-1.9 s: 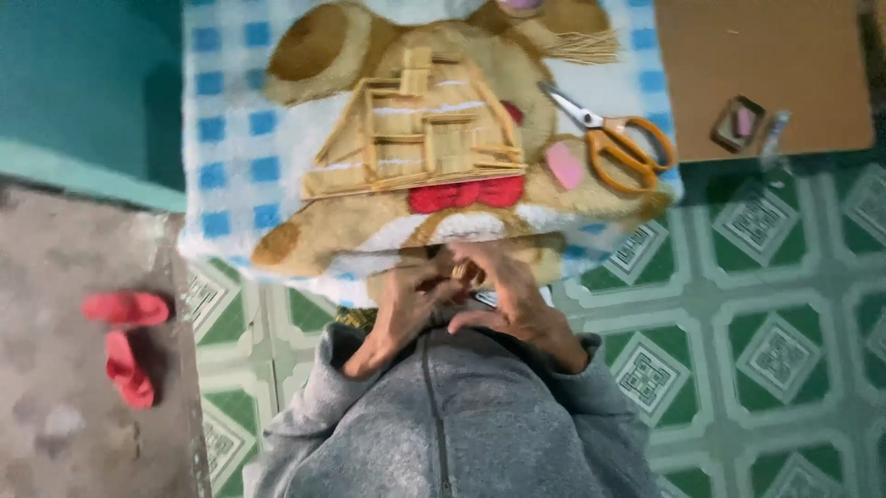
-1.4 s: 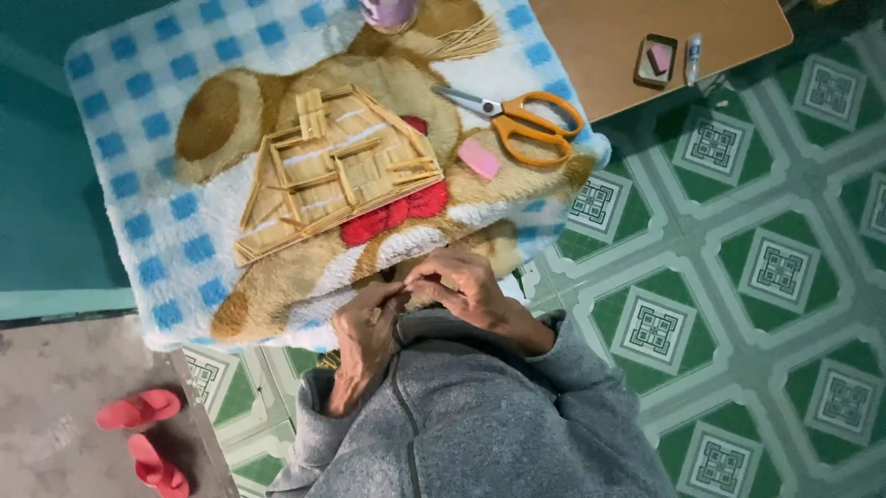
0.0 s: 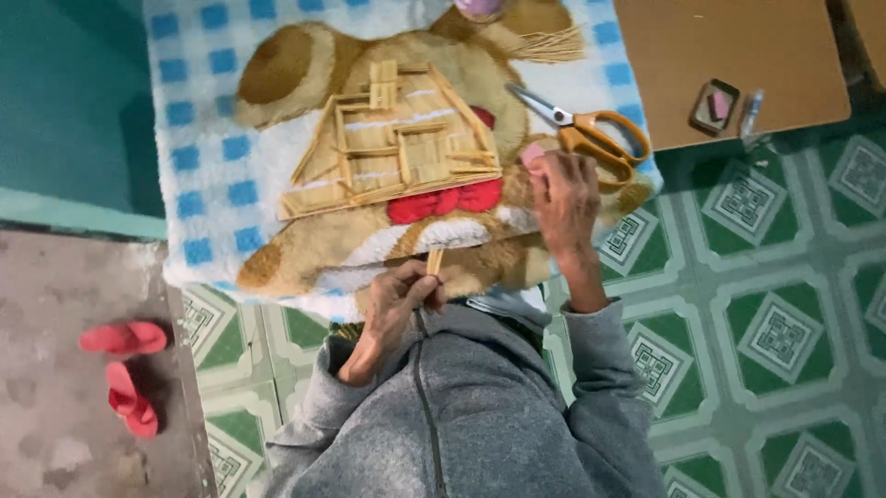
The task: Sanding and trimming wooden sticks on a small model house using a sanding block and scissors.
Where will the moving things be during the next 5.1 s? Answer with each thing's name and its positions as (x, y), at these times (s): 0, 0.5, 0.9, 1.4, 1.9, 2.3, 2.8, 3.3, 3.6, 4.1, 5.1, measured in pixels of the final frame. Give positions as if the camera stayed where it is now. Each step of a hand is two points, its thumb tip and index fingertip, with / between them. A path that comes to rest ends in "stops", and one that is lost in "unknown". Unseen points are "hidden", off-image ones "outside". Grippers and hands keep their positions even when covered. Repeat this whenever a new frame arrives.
pink sanding block: (534, 158) (471, 231) (460, 236) (455, 250) (476, 238) (483, 245) (470, 248) (457, 248) (472, 240) (499, 227) (541, 167)
left hand: (436, 276)/(445, 282) (432, 283)/(441, 289) (433, 280)/(439, 296) (438, 288)/(437, 292) (437, 286)/(438, 294) (437, 284)/(442, 288) (439, 283)/(440, 296) (429, 278)/(437, 299) (429, 281)/(435, 292) (428, 287)/(426, 294) (452, 281)/(452, 275)
right hand: (531, 170)/(537, 172) (483, 255)/(471, 244) (462, 247)/(459, 243) (477, 270)/(463, 261) (486, 259)/(474, 243) (485, 261)/(493, 225) (469, 263)/(463, 237) (460, 263)/(442, 249) (488, 258)/(470, 243) (507, 247)/(495, 233) (464, 272)/(463, 272)

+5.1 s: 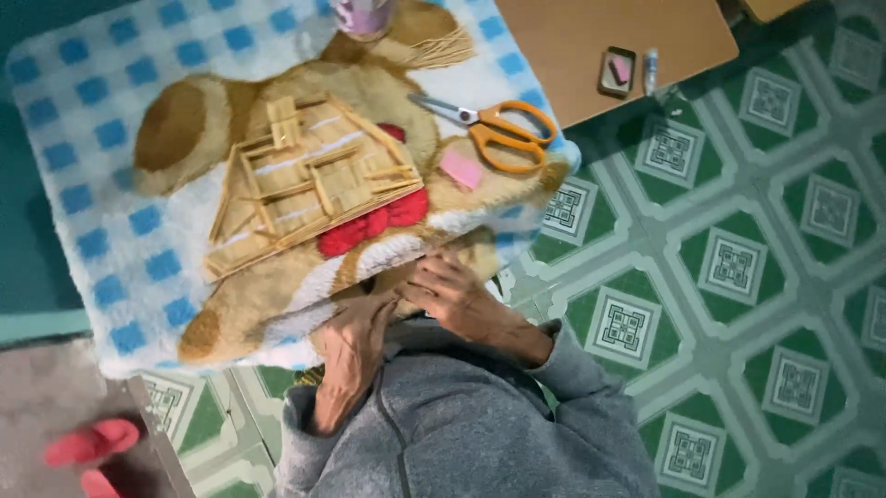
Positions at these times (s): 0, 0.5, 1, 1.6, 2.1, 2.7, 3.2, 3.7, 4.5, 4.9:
pink sanding block: (461, 169) (461, 169) (461, 169) (462, 170) (386, 280) (385, 290) (386, 293) (397, 264) (421, 275) (412, 280)
small bundle of wooden sticks: (379, 307) (387, 309) (358, 305) (363, 301) (366, 295) (367, 291) (369, 288) (376, 295) (365, 316) (359, 345)
left hand: (400, 301)/(399, 295) (396, 313)/(395, 307) (371, 307)/(377, 311) (372, 306)/(379, 306) (380, 309)/(378, 310) (375, 307)/(383, 314) (372, 308)/(380, 313) (376, 306)/(383, 311) (369, 329)/(373, 332) (360, 355)/(371, 357)
right hand: (406, 290)/(407, 290) (410, 306)/(399, 301) (378, 322)/(366, 304) (475, 186)/(486, 168) (413, 299)/(391, 277) (393, 309)/(371, 301) (395, 303)/(374, 298) (402, 277)/(388, 263) (420, 304)/(409, 258) (402, 321)/(376, 285)

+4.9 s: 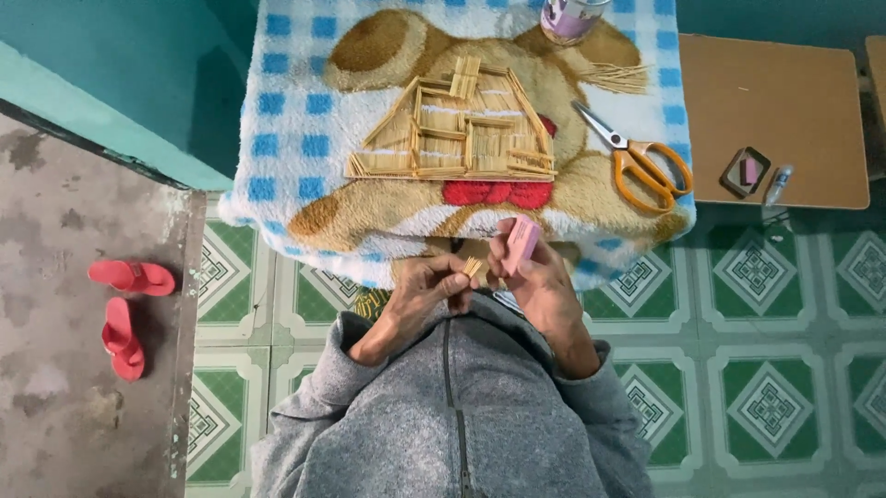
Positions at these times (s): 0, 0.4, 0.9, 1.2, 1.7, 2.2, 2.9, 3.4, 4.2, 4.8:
pink sanding block: (521, 245) (519, 271) (511, 277) (509, 264) (527, 251) (476, 255) (527, 235) (519, 227) (486, 255) (472, 260)
small bundle of wooden sticks: (471, 268) (482, 290) (478, 294) (475, 280) (470, 258) stops
left hand: (470, 276)/(474, 284) (481, 297)/(482, 307) (481, 299)/(482, 309) (479, 282)/(482, 284) (467, 270)/(480, 273) (471, 269)/(481, 276) (467, 269)/(476, 282) (467, 267)/(476, 281) (470, 270)/(477, 282) (477, 272)/(478, 276)
right hand: (519, 265)/(501, 229) (487, 292)/(484, 269) (474, 293)/(476, 282) (478, 267)/(486, 264) (510, 252)/(523, 224) (483, 261)/(473, 242) (538, 253)/(519, 222) (528, 237)/(524, 214) (498, 262)/(492, 242) (482, 257)/(471, 253)

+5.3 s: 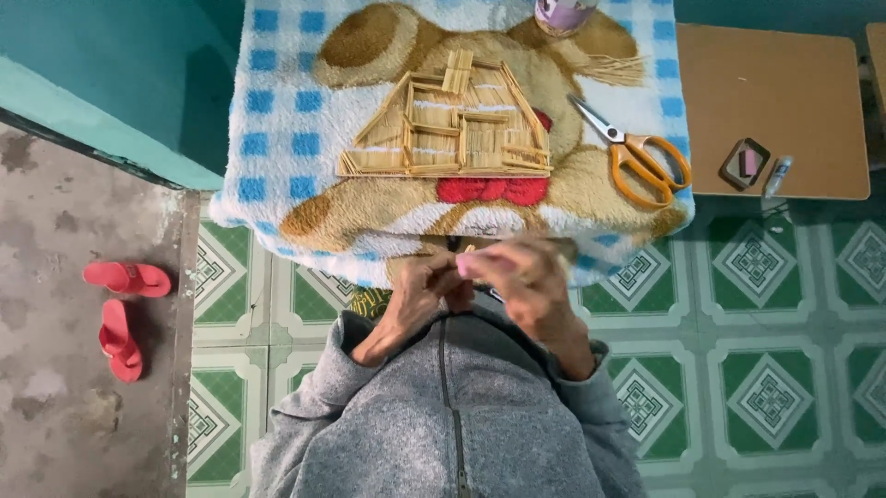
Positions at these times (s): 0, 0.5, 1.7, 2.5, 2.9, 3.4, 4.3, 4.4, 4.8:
pink sanding block: (469, 264) (474, 251) (585, 194) (584, 193) (584, 193) (584, 193) (519, 233) (477, 260) (482, 243)
small bundle of wooden sticks: (467, 253) (461, 259) (462, 246) (480, 277) (497, 251) (466, 246) (469, 246) (476, 240) (472, 254)
left hand: (469, 275)/(473, 281) (469, 275)/(469, 277) (459, 256)/(472, 262) (476, 282)/(476, 294) (480, 270)/(480, 249) (481, 254)/(486, 256) (475, 258)/(479, 260) (474, 262)/(476, 268) (478, 267)/(478, 276)
right hand: (493, 308)/(466, 256) (487, 259)/(477, 243) (582, 202)/(588, 186) (491, 273)/(479, 257) (500, 258)/(493, 265) (480, 260)/(468, 248) (524, 244)/(531, 220) (485, 267)/(486, 246) (498, 248)/(491, 230)

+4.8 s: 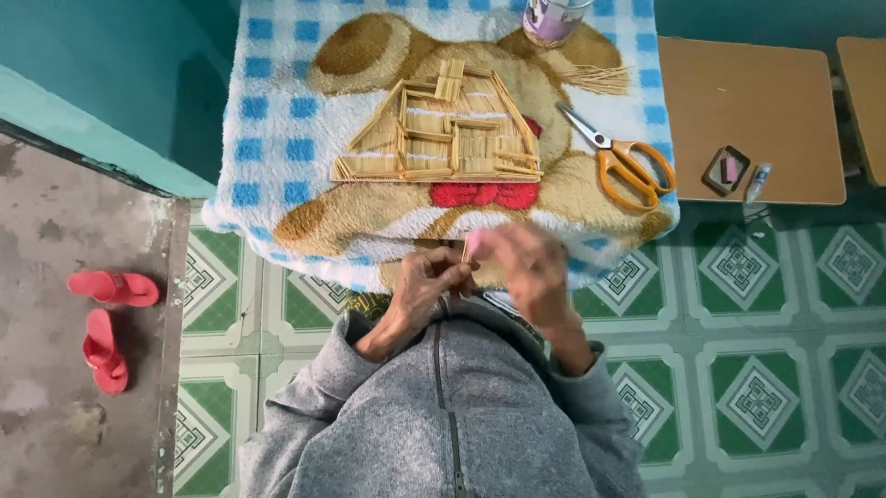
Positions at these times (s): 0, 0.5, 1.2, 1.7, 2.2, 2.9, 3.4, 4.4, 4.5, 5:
pink sanding block: (476, 243) (465, 255) (482, 242) (497, 234) (526, 249) (500, 240) (481, 237) (585, 187) stops
right hand: (491, 249)/(485, 231) (477, 260)/(471, 244) (497, 249)/(489, 232) (508, 246)/(510, 224) (541, 261)/(522, 230) (508, 251)/(503, 229) (491, 245)/(489, 232) (487, 259)/(489, 240) (495, 253)/(491, 248) (482, 245)/(478, 244)

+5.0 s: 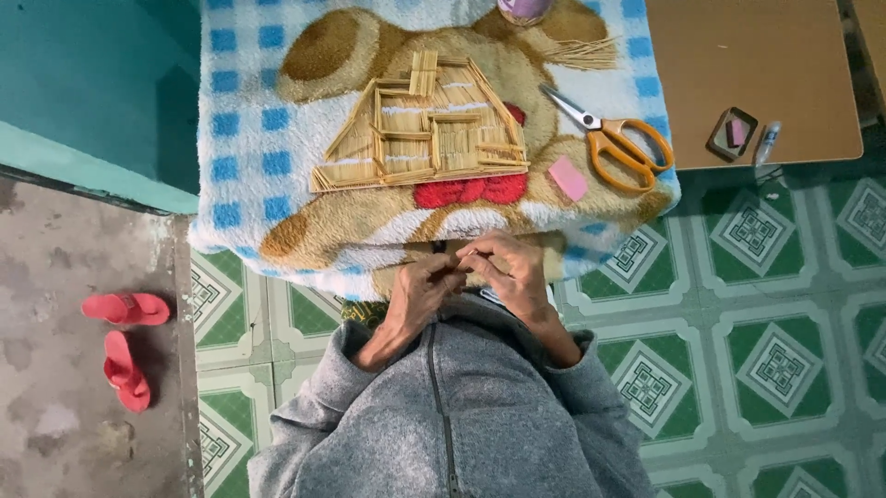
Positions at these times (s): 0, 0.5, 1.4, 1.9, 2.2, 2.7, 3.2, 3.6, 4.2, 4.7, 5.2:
pink sanding block: (568, 177) (568, 177) (458, 243) (453, 246) (475, 205) (544, 180) (567, 166) stops
small bundle of wooden sticks: (458, 263) (459, 254) hidden hidden (453, 247) (449, 247) (458, 249) (461, 255) (513, 167) (549, 106) (549, 106)
left hand: (464, 274)/(461, 274) (470, 269)/(473, 270) (455, 264)/(458, 276) (453, 266)/(456, 279) (449, 262)/(455, 273) (446, 260)/(449, 267) (461, 261)/(463, 265) (470, 270)/(467, 279) (464, 268)/(478, 261) (458, 260)/(464, 256) (465, 270)/(475, 268)
right hand: (463, 251)/(460, 250) (464, 251)/(467, 251) (470, 258)/(464, 250) (465, 259)/(455, 251) (482, 226)/(479, 216) (547, 187)/(554, 174) (462, 256)/(460, 239) (462, 255)/(457, 267) (549, 96)/(552, 106) (565, 86)/(571, 98) (622, 124)/(628, 120)

